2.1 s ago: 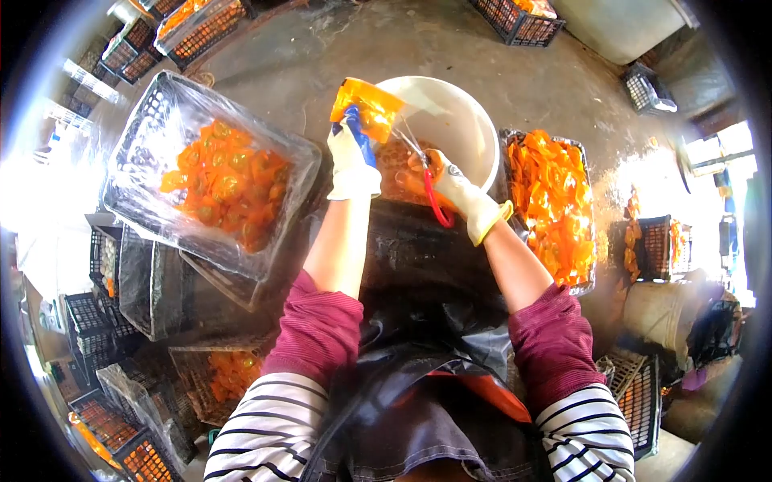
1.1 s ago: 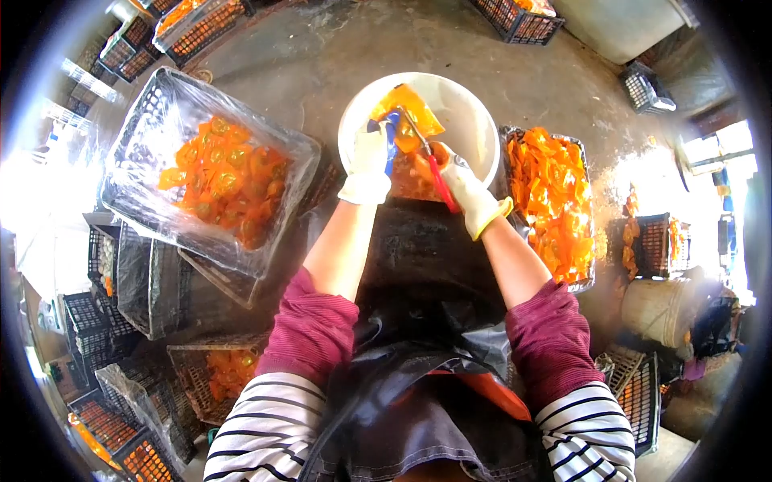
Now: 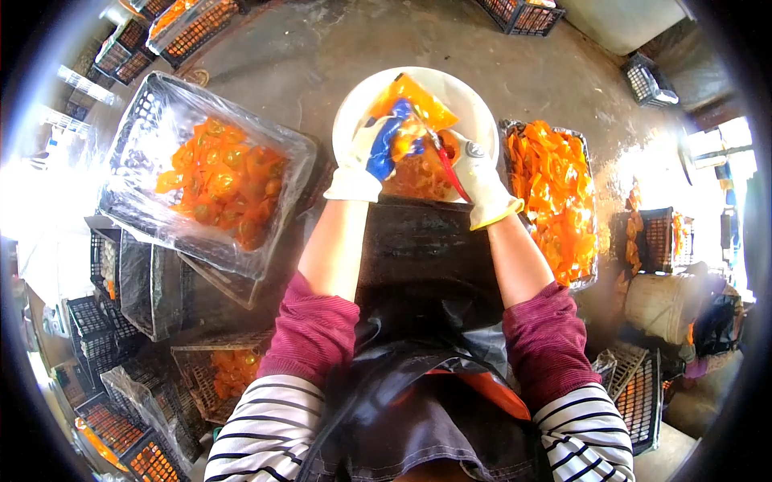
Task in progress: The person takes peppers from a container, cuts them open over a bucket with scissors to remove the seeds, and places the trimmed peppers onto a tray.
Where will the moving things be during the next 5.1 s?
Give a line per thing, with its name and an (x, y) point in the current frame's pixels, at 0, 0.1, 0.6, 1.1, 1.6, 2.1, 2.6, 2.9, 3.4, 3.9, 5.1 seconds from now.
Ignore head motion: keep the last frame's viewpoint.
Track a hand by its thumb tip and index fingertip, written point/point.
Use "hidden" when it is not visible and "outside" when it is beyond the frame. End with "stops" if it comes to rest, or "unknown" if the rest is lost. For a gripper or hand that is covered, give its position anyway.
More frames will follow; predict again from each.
red-handled scissors: (442, 152) (445, 149) (443, 154) (519, 161) (487, 144) (484, 152) (483, 148) (466, 157) (428, 165) (432, 164) (434, 158)
orange pepper packet: (413, 108) (417, 111) (419, 113) (572, 150) hidden hidden hidden hidden hidden hidden hidden
orange pepper packet: hidden hidden hidden hidden hidden (260, 155) (356, 124) (308, 109) (371, 105) (396, 111) (409, 115)
left hand: (404, 113)/(401, 96) (412, 121)/(408, 96) (415, 125)/(397, 105) (298, 137)/(305, 122) (253, 218)/(247, 216) (251, 153)/(263, 144) (354, 134)/(344, 115) (317, 100)/(322, 105) (342, 95)/(360, 89) (373, 93)/(383, 90) (408, 130)/(403, 110)
right hand: (436, 143)/(432, 133) (442, 140)/(436, 128) (445, 148)/(441, 138) (546, 137)/(518, 128) (506, 111)/(474, 106) (494, 128)/(463, 127) (482, 130)/(460, 129) (461, 136)/(440, 138) (420, 165)/(411, 160) (418, 160)/(418, 148) (427, 157)/(418, 152)

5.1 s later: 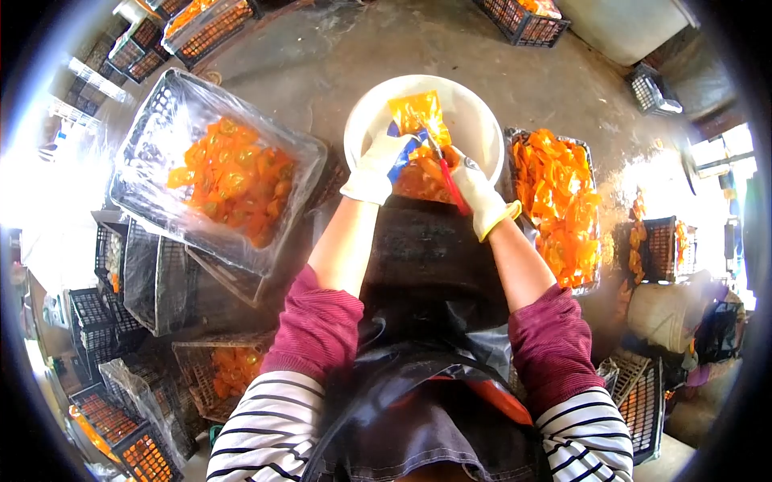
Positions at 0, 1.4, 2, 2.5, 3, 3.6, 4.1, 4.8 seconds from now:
red-handled scissors: (442, 161) (483, 155) (499, 154) (478, 151) (472, 140) (463, 153) (472, 144) (433, 169)
orange pepper packet: (419, 119) (466, 94) hidden hidden hidden hidden hidden hidden
orange pepper packet: hidden hidden hidden hidden hidden (272, 193) (378, 131) (390, 124)
left hand: (418, 134)/(413, 115) (381, 120)/(387, 105) (280, 199)/(268, 194) (277, 202)/(272, 194) (279, 195)/(275, 199) (253, 188)/(263, 181) (345, 114)/(365, 107) (363, 103)/(385, 98)
right hand: (435, 160)/(426, 156) (469, 132)/(464, 129) (521, 127)/(502, 126) (490, 120)/(475, 124) (473, 113)/(453, 119) (460, 128)/(441, 131) (464, 128)/(444, 130) (424, 173)/(415, 169)

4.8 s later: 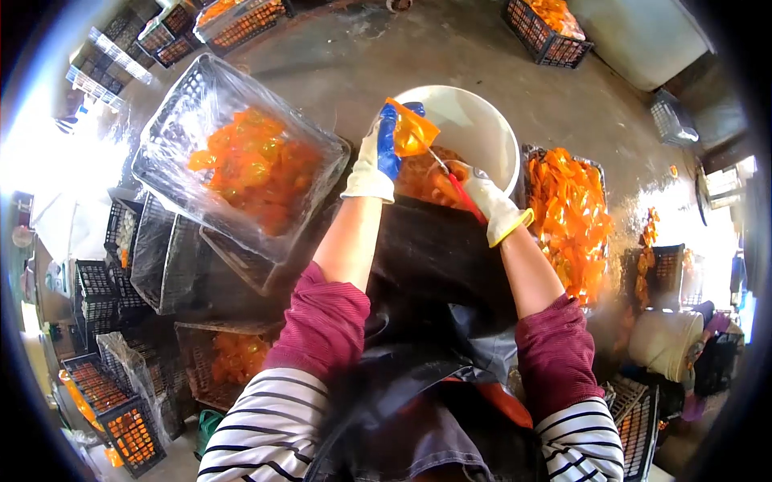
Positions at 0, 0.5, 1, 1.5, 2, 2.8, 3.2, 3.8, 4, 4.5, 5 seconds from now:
red-handled scissors: (450, 176) (451, 169) (452, 168) (456, 166) (456, 167) (537, 180) (501, 167) (490, 158) (490, 164) (507, 176) (496, 157)
orange pepper packet: (413, 129) (417, 119) (432, 129) (439, 128) (433, 128) (559, 176) hidden hidden hidden hidden hidden
orange pepper packet: hidden hidden hidden hidden hidden hidden hidden (300, 182) (287, 185) (341, 117) (374, 120)
left hand: (389, 107)/(410, 104) (409, 117)/(417, 115) (431, 141)/(432, 137) (428, 139)/(427, 130) (427, 133)/(425, 129) (252, 167)/(257, 158) (306, 183)/(297, 166) (307, 194)/(302, 189) (300, 183)/(297, 184) (354, 121)/(353, 119) (378, 126)/(367, 106)
right hand: (441, 179)/(433, 175) (442, 176)/(438, 171) (451, 179)/(443, 159) (453, 171)/(443, 156) (457, 160)/(443, 157) (561, 160)/(543, 150) (516, 137)/(495, 137) (491, 124)/(474, 122) (493, 131)/(474, 130) (500, 148)/(495, 158) (502, 140)/(480, 133)

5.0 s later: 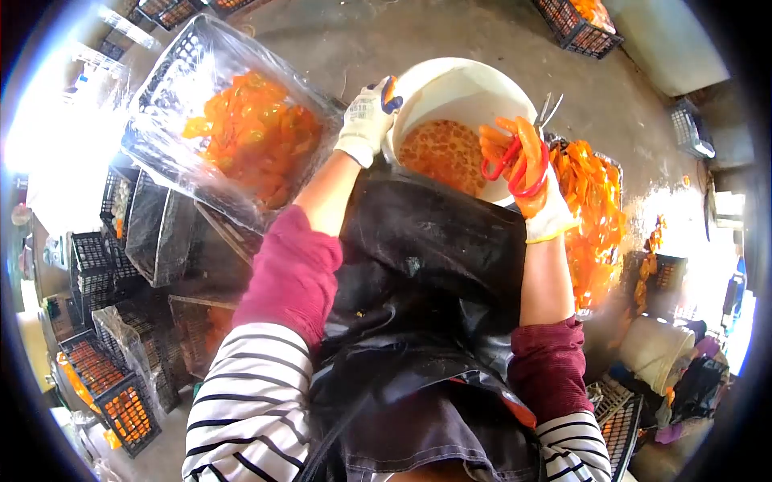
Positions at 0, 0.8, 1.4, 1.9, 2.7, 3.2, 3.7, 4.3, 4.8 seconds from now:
red-handled scissors: (526, 149) (477, 167) (487, 150) (488, 150) (483, 151) (487, 151) (480, 154) (479, 153) (526, 153)
orange pepper packet: (390, 90) (425, 93) (459, 92) (468, 102) (460, 106) (469, 109) (456, 102) (459, 108) (525, 107)
left hand: (393, 98)/(383, 75) (396, 78)/(413, 73) (439, 86)/(444, 79) (445, 107)/(449, 104) (437, 112)/(438, 102) (447, 96)/(451, 88) (450, 103)/(451, 101) (455, 104)/(458, 109) (444, 100)/(451, 99)
right hand: (536, 133)/(510, 120) (467, 168)/(460, 154) (475, 153)/(472, 147) (486, 144)/(480, 135) (482, 151)/(475, 142) (478, 152)/(468, 147) (481, 151)/(464, 147) (487, 151)/(471, 140) (525, 136)/(507, 129)

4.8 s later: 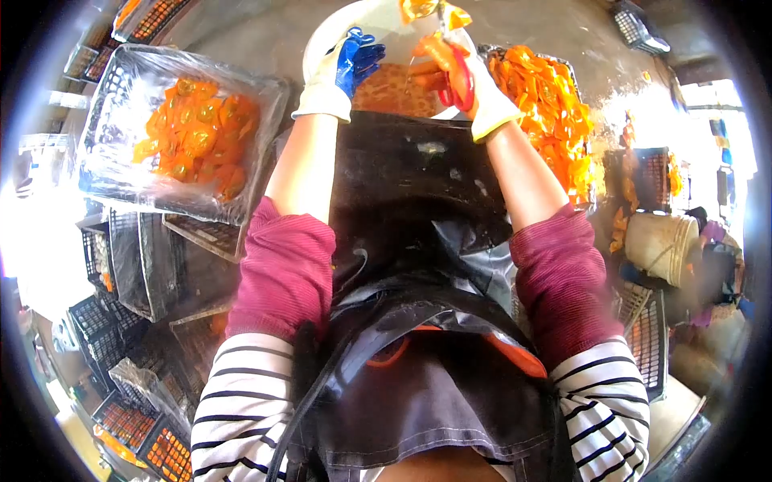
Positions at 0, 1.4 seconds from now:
red-handled scissors: (451, 54) (454, 160)
right hand: (443, 37)/(425, 39) (447, 144)/(405, 155)

